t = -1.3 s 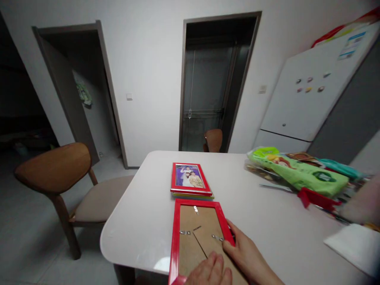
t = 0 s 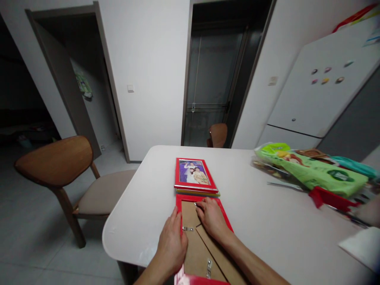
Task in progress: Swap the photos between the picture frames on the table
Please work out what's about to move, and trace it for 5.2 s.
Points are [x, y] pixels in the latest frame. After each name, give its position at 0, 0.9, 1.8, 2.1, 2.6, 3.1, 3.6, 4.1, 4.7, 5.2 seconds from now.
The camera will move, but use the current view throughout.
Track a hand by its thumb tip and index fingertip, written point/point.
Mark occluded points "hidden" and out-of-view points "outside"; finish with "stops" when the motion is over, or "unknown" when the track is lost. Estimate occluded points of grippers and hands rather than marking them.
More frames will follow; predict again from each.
red picture frame: [204, 241] [204, 241] [213, 248] [209, 240] [218, 244] [221, 242] [224, 242] stops
brown backing board with stand: [202, 244] [202, 238] [196, 229] [156, 232] [150, 233] stops
photo of couple in red dress and dark suit: hidden hidden hidden [207, 238] [218, 242] [195, 213] [185, 234] [187, 233] [208, 230] [229, 239]
left hand: [182, 231]/[182, 210] [182, 233]/[182, 210] [181, 216]/[183, 215] [147, 216]/[146, 221] [170, 220]/[167, 205] [197, 220]/[190, 191] [163, 230]/[158, 206] [190, 269]/[188, 228] [196, 232]/[190, 213] [208, 274]/[206, 238]
right hand: [198, 206]/[194, 206] [210, 252]/[198, 247] [207, 235]/[201, 218] [227, 227]/[225, 212] [238, 226]/[232, 207] [238, 223]/[236, 206] [241, 225]/[238, 215] [205, 224]/[202, 213] [226, 219]/[216, 207] [238, 219]/[226, 208]

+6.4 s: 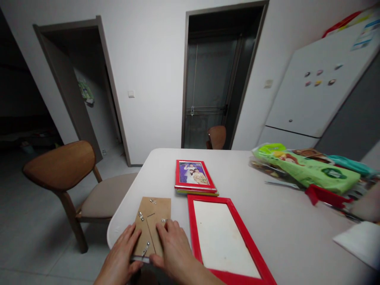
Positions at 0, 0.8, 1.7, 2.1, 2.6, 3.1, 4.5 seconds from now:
red picture frame: [221, 237] [221, 237] [223, 234] [218, 232] [217, 233] [216, 234] [273, 219]
brown backing board with stand: [152, 227] [218, 231] [217, 230] [217, 230] [217, 230] [217, 230] hidden
photo of couple in red dress and dark suit: [221, 236] hidden hidden hidden hidden hidden [275, 218]
left hand: [136, 262]/[140, 231] [218, 271]/[211, 241] outside/[215, 250] outside/[213, 256] outside/[213, 260] outside/[212, 261] [267, 226]/[241, 200]
right hand: [155, 257]/[156, 228] [240, 258]/[228, 236] [238, 228]/[231, 228] [231, 268]/[218, 262] [215, 239]/[205, 231] [202, 222]/[196, 223] [281, 220]/[270, 213]

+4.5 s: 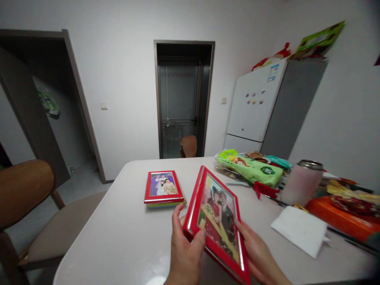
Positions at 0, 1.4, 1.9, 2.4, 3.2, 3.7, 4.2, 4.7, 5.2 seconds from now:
red picture frame: [218, 222] [238, 220] stops
photo of couple in red dress and dark suit: [220, 220] [238, 219] stops
red picture frame: [163, 186] [165, 189] [194, 218] [172, 254] [169, 254] stops
brown backing board with stand: hidden hidden hidden [173, 249] [167, 251] [167, 251] [167, 251] [167, 251] [164, 248]
purple wedding photo with cream back: [163, 184] [165, 188] [188, 219] hidden hidden hidden hidden hidden hidden
left hand: [208, 230]/[193, 209] [158, 214]/[156, 201] [181, 226]/[175, 204] [155, 249]/[151, 221] [145, 253]/[143, 227] [144, 253]/[143, 228] [145, 255]/[143, 229] [144, 255]/[143, 228] [148, 252]/[143, 230]
right hand: [227, 220]/[222, 215] [181, 194]/[183, 199] [209, 232]/[210, 213] outside/[144, 278] [185, 240]/[181, 238] [159, 239]/[156, 241] [163, 220]/[162, 219] [173, 275]/[162, 270] [175, 257]/[170, 238]

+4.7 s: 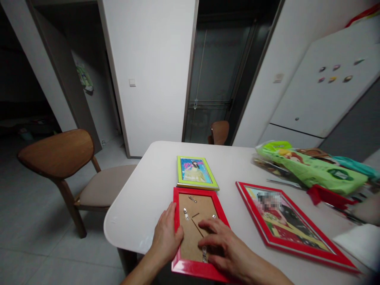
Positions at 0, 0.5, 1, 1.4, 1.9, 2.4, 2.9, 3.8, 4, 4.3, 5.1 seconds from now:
red picture frame: [202, 231] [201, 230] [208, 232] [204, 230] [214, 231] stops
brown backing board with stand: [201, 227] [200, 226] [180, 216] [150, 221] stops
purple wedding photo with cream back: hidden hidden [211, 232] [211, 232] [212, 225] [180, 222] [182, 224] [199, 197] [217, 221] [222, 229] [214, 229]
left hand: [177, 226]/[175, 203] [181, 224]/[174, 204] [167, 204]/[170, 205] [141, 208]/[139, 211] [232, 233]/[213, 198] [162, 214]/[160, 195] [160, 221]/[162, 203] [191, 220]/[191, 200] [198, 227]/[191, 204] [198, 256]/[200, 227] [208, 261]/[207, 234]
right hand: [209, 251]/[198, 244] [209, 236]/[203, 218] [213, 218]/[209, 204] [227, 219]/[224, 205] [230, 212]/[233, 196] [233, 214]/[232, 204] [228, 216]/[227, 205] [211, 205]/[206, 199] [228, 211]/[222, 199] [230, 214]/[222, 200] [225, 213]/[224, 214]

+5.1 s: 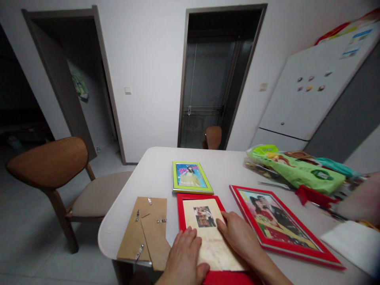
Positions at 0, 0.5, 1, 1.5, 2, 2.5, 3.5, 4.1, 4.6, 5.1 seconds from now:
red picture frame: [210, 236] [210, 236] [210, 236] [210, 236] [208, 231] [207, 229] [204, 232] [204, 232] [218, 226] [237, 220]
brown backing board with stand: [145, 229] [147, 229] [162, 226] [206, 228] [205, 229] [205, 229] [205, 229] [205, 229] hidden hidden
purple wedding photo with cream back: [210, 234] [209, 231] [209, 231] hidden hidden hidden hidden hidden hidden [235, 219]
left hand: [204, 268]/[203, 240] [141, 270]/[145, 230] [154, 259]/[155, 233] [201, 265]/[200, 243] outside/[201, 258] outside/[201, 259] outside/[197, 262] outside/[200, 251] unknown
right hand: [220, 218]/[219, 218] [191, 232]/[188, 221] [182, 257]/[172, 227] [225, 254]/[215, 234] [222, 225]/[216, 221] [219, 253]/[209, 246] [189, 224]/[182, 224] [196, 197]/[197, 201] unknown

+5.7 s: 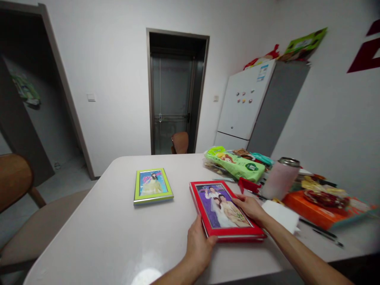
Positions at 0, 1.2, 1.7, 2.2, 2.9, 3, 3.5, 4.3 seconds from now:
red picture frame: [223, 207] hidden hidden [212, 211] stops
purple wedding photo with cream back: [223, 206] hidden hidden [212, 210] stops
lime green picture frame: [153, 184] hidden hidden [155, 252] stops

